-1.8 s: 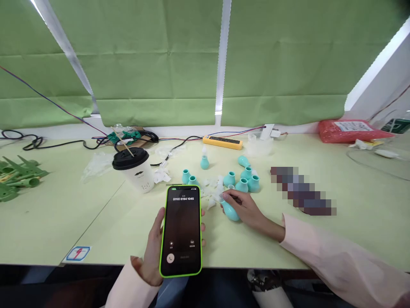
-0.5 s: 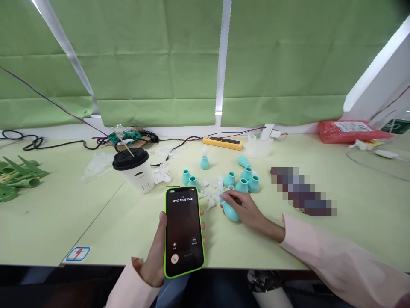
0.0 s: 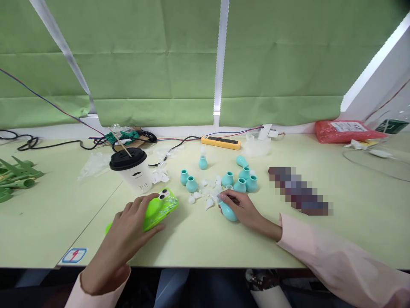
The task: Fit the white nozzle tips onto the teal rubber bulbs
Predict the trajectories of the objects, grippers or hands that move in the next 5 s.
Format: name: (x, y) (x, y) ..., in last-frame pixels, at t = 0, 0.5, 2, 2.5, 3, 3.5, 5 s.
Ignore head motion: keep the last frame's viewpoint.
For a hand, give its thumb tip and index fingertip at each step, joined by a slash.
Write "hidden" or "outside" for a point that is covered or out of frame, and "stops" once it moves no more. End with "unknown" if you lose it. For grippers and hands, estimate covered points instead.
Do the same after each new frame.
teal rubber bulb: (228, 211) (228, 214) (234, 201) (233, 204) (233, 207) (235, 206) (241, 189)
translucent white nozzle: hidden hidden (223, 194) (222, 195) (220, 200) (224, 198) (211, 195)
left hand: (163, 221)/(159, 197) (182, 206)/(181, 196) (221, 199)/(223, 201) (220, 200)/(220, 201) (214, 204)/(212, 205) (206, 192)/(207, 196) (216, 200)/(217, 193)
right hand: (222, 196)/(219, 203) (223, 197)/(220, 206) (229, 194)/(228, 198) (227, 194)/(229, 202) (226, 192)/(226, 203) (229, 190)/(229, 202) (233, 186)/(233, 189)

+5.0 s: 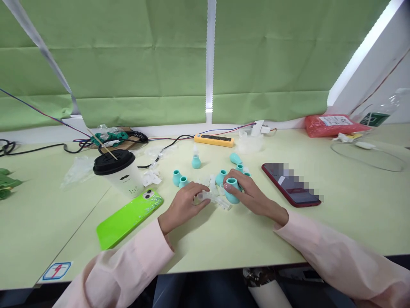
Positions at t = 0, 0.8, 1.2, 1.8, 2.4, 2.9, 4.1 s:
teal rubber bulb: (232, 192) (253, 192) stops
teal rubber bulb: (235, 158) (235, 158) (235, 158) (235, 158) (222, 177) (223, 208) (224, 209)
translucent white nozzle: hidden hidden hidden hidden (235, 193) (205, 203) (209, 204)
left hand: (210, 200)/(211, 193) (214, 208)/(217, 191) (214, 208)/(218, 192) (211, 207)/(217, 196) (214, 208)/(208, 192) (201, 188)/(200, 200) (211, 200)/(208, 208)
right hand: (225, 186)/(226, 189) (252, 193)/(250, 188) (251, 179)/(248, 173) (235, 165)/(233, 160) (234, 178)/(220, 166) (219, 213)/(214, 203) (215, 214)/(215, 203)

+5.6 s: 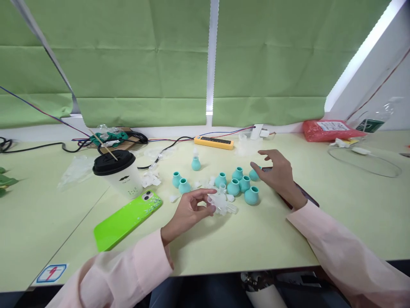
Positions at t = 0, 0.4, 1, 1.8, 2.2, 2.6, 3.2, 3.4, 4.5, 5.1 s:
teal rubber bulb: (195, 164) (195, 164) (195, 164) (195, 164) (195, 164) (195, 164) (195, 164) (195, 164) (225, 214) (224, 218)
translucent white nozzle: (216, 200) (217, 203) (218, 202) (221, 205) (222, 198) (214, 190) hidden hidden hidden hidden
translucent white nozzle: (195, 153) (195, 153) (195, 153) (195, 153) (195, 153) (195, 153) (195, 153) (195, 153) (218, 190) (209, 209)
left hand: (218, 209)/(217, 194) (218, 211)/(213, 204) (211, 210)/(218, 208) (208, 196)/(211, 202) (204, 199)/(206, 203) (201, 210)/(191, 207) (196, 205)/(194, 207) (203, 197)/(195, 195) (215, 180)/(219, 182) (198, 174)/(201, 181)
right hand: (253, 168)/(257, 157) (221, 211)/(218, 202) (221, 209)/(218, 199) (225, 211)/(220, 202) (224, 203)/(221, 194) (215, 195)/(214, 187) (217, 230)/(227, 234) (215, 215)/(218, 217) (221, 197)/(216, 207) (213, 217)/(213, 218)

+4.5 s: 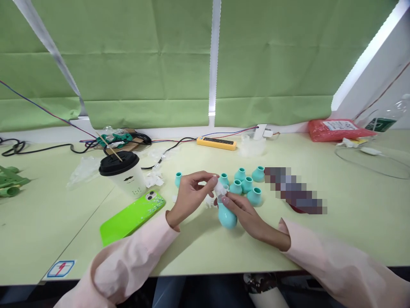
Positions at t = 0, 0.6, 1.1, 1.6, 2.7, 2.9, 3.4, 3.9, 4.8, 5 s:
teal rubber bulb: (227, 215) (226, 219) (226, 218) (229, 212) (226, 209) (226, 207) (227, 205) (223, 215) (224, 227) (220, 217)
translucent white nozzle: (219, 191) (210, 210) (210, 211) (216, 198) (217, 194) (216, 195) (217, 198) (209, 208) (196, 216) (200, 211)
left hand: (217, 180)/(220, 183) (199, 174)/(203, 181) (206, 185)/(210, 179) (212, 203)/(223, 198) (211, 199)/(216, 197) (211, 199)/(213, 202) (201, 195)/(200, 202) (210, 196)/(206, 209) (203, 226)/(196, 222) (205, 218)/(199, 212)
right hand: (222, 197)/(217, 207) (214, 217)/(215, 218) (213, 220)/(216, 222) (220, 203)/(218, 206) (223, 201)/(222, 202) (221, 204)/(221, 202) (222, 201)/(222, 198) (213, 216)/(212, 215) (217, 237)/(215, 232) (213, 222)/(211, 218)

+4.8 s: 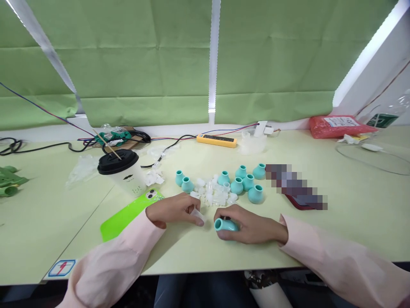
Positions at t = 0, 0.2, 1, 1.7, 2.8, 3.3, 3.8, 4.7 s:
teal rubber bulb: (226, 225) (222, 215) (220, 162) (218, 167) stops
translucent white nozzle: hidden hidden hidden hidden (225, 195) (215, 197) (214, 198) (218, 198)
left hand: (205, 224)/(197, 220) (207, 216)/(201, 210) (195, 174)/(191, 165) (207, 174)/(204, 171) (209, 202)/(208, 195) (200, 202)/(209, 196) (205, 199)/(205, 201) (214, 196)/(217, 196)
right hand: (220, 236)/(217, 230) (215, 220)/(213, 216) (216, 161)/(217, 159) (215, 167)/(217, 161) (223, 201)/(217, 192) (219, 205)/(212, 198) (218, 204)/(212, 197) (219, 201)/(217, 196)

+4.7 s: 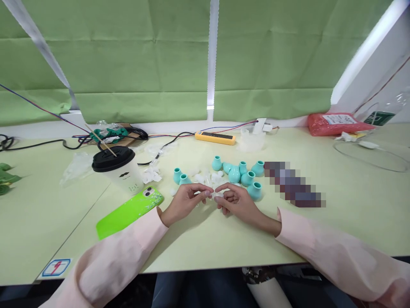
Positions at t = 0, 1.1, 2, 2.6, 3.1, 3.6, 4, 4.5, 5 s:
teal rubber bulb: (254, 191) (254, 191) (254, 191) (254, 191) (253, 190) (252, 190) (239, 204) (233, 200) (231, 201)
left hand: (212, 194)/(215, 193) (211, 194)/(213, 192) (211, 206)/(212, 201) (212, 206)/(214, 197) (211, 202)/(210, 191) (211, 198)/(211, 186) (211, 196)/(215, 188) (214, 200)/(214, 204) (215, 199)/(217, 195)
right hand: (217, 198)/(215, 193) (216, 199)/(216, 195) (216, 199)/(217, 202) (218, 196)/(219, 202) (227, 198)/(225, 184) (254, 197)/(265, 195) (241, 211)/(236, 197) (232, 201)/(227, 197) (226, 207)/(221, 197)

